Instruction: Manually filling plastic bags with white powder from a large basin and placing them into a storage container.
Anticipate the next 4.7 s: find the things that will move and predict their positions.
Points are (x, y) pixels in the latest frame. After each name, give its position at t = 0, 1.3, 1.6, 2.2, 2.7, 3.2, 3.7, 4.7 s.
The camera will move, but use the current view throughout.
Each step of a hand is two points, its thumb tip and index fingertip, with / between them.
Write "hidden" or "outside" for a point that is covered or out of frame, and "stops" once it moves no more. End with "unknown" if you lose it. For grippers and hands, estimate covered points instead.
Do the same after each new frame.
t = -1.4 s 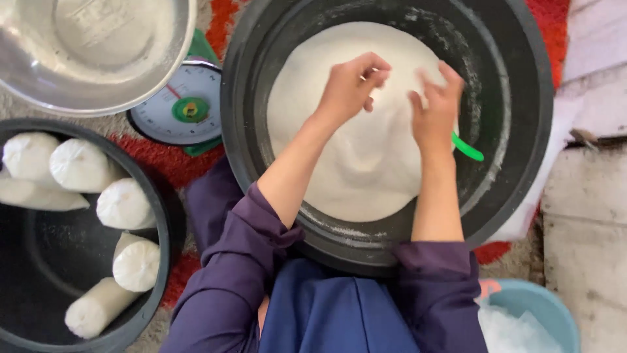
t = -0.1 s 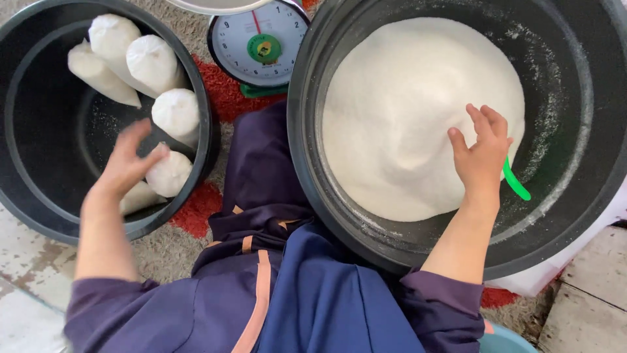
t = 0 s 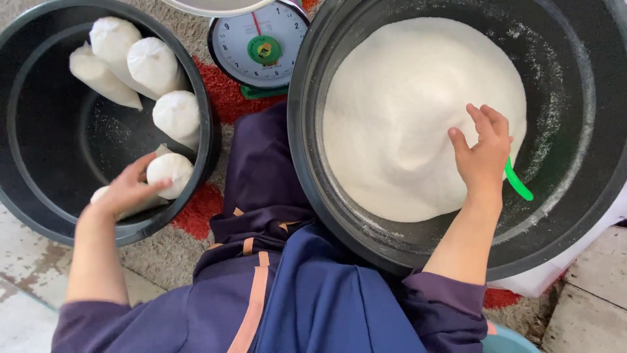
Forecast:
clear plastic bag of white powder: (169, 174) (146, 166) (114, 154) (528, 72) (503, 107) (485, 120) (481, 133) (484, 136)
left hand: (167, 186)/(155, 156) (150, 185)/(105, 158) (112, 185)/(73, 130) (493, 112)/(525, 39) (483, 135)/(503, 87) (472, 153)/(480, 102) (486, 134)/(503, 125) (486, 125)/(495, 115)
right hand: (451, 133)/(465, 109) (464, 135)/(479, 111) (468, 134)/(484, 113) (536, 134)/(554, 104) (458, 141)/(509, 108) (444, 158)/(480, 119) (451, 154)/(504, 113) (472, 151)/(509, 122)

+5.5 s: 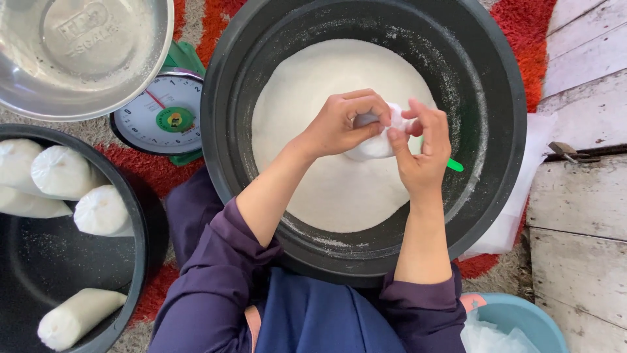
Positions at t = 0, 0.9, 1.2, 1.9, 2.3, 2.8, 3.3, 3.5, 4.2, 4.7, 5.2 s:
clear plastic bag of white powder: (375, 134) (378, 135) (375, 133) (384, 141) (390, 138) (389, 141) (392, 141) (391, 140) (387, 143) stops
left hand: (383, 126)/(382, 126) (385, 125)/(385, 126) (384, 133)/(384, 127) (385, 122)/(393, 124) (392, 131)/(399, 131) (393, 129)/(397, 132) (393, 130)/(398, 135) (393, 132)/(398, 136) (390, 135)/(390, 132) (385, 139)/(394, 131) (381, 127)/(384, 125)
right hand: (387, 126)/(406, 101) (392, 125)/(396, 121) (390, 126)/(393, 126) (394, 131)/(396, 127) (400, 130)/(402, 129) (404, 131)/(402, 129) (406, 128)/(404, 124) (407, 129)/(404, 131) (397, 132)/(402, 129) (407, 130)/(408, 131) (391, 140)/(402, 142)

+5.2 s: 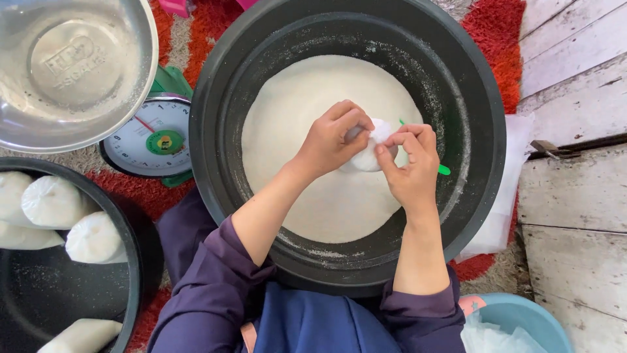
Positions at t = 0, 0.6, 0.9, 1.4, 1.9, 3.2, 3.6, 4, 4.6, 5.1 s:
clear plastic bag of white powder: (368, 148) (361, 149) (362, 149) (364, 148) (364, 149) (375, 147) (384, 146) (389, 142) (387, 139) (385, 136)
left hand: (366, 133)/(368, 131) (365, 127)/(372, 125) (364, 122)/(370, 123) (372, 139)/(371, 127) (361, 126)/(362, 126) (368, 165)/(357, 74) (389, 180)/(392, 123) (391, 171)/(386, 118) (391, 166)/(381, 116) (392, 164)/(382, 109)
right hand: (376, 144)/(387, 146) (376, 144)/(387, 149) (378, 144)/(385, 147) (387, 143)/(389, 142) (384, 144)/(387, 144) (428, 158)/(436, 164) (400, 154)/(419, 145) (415, 154)/(454, 128) (410, 123)/(406, 102) (398, 137)/(422, 114)

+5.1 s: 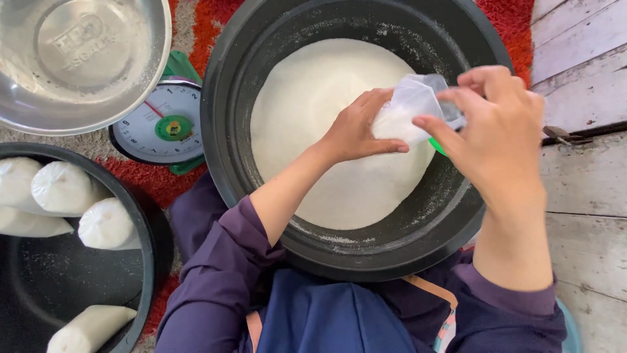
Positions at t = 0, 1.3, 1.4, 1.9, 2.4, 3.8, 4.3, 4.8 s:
clear plastic bag of white powder: (401, 120) (403, 120) (402, 120) (404, 121) (407, 121) (403, 115) (385, 92) (386, 94)
left hand: (405, 150)/(397, 93) (407, 153)/(400, 93) (406, 155)/(399, 93) (404, 159)/(400, 94) (405, 157)/(398, 93) (387, 156)/(397, 84) (382, 112)/(369, 66) (389, 125)/(373, 70)
right hand: (415, 119)/(442, 96) (451, 160)/(464, 129) (450, 148)/(463, 142) (446, 86)/(444, 75) (449, 53)/(453, 48) (460, 107)/(471, 106) (370, 149)/(392, 108) (371, 145)/(386, 108)

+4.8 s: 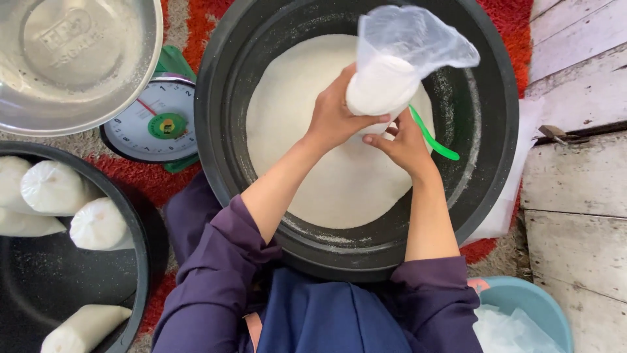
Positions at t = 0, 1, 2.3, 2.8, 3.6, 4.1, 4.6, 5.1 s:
clear plastic bag of white powder: (382, 90) (366, 85) (434, 104) (443, 105) (460, 110) (469, 114) (475, 118) (476, 120)
left hand: (385, 122)/(369, 65) (371, 103)/(341, 68) (365, 79)/(369, 82) (353, 74)/(359, 80) (354, 79)/(360, 81) (358, 81)/(361, 90) (360, 85)/(364, 94) (361, 86)/(365, 92)
right hand: (367, 141)/(382, 104) (440, 120)/(393, 102) (512, 117)/(485, 96) (522, 118)/(499, 94) (543, 131)/(527, 101) (552, 142)/(538, 108) (556, 145)/(547, 113) (560, 149)/(549, 116)

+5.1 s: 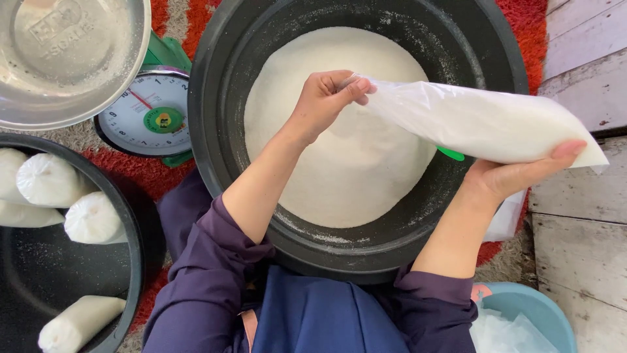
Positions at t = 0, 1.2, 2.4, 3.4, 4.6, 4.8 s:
clear plastic bag of white powder: (487, 123) (490, 125) (492, 127) (491, 130) (491, 137) (496, 140)
left hand: (366, 85)/(371, 91) (366, 87)/(372, 94) (366, 88)/(372, 95) (363, 85)/(372, 92) (363, 106)/(366, 117) (372, 105)/(375, 117)
right hand: (575, 155)/(563, 119) (579, 159)/(570, 120) (582, 159)/(575, 118) (587, 165)/(576, 119) (586, 168)/(575, 125) (595, 175)/(585, 126)

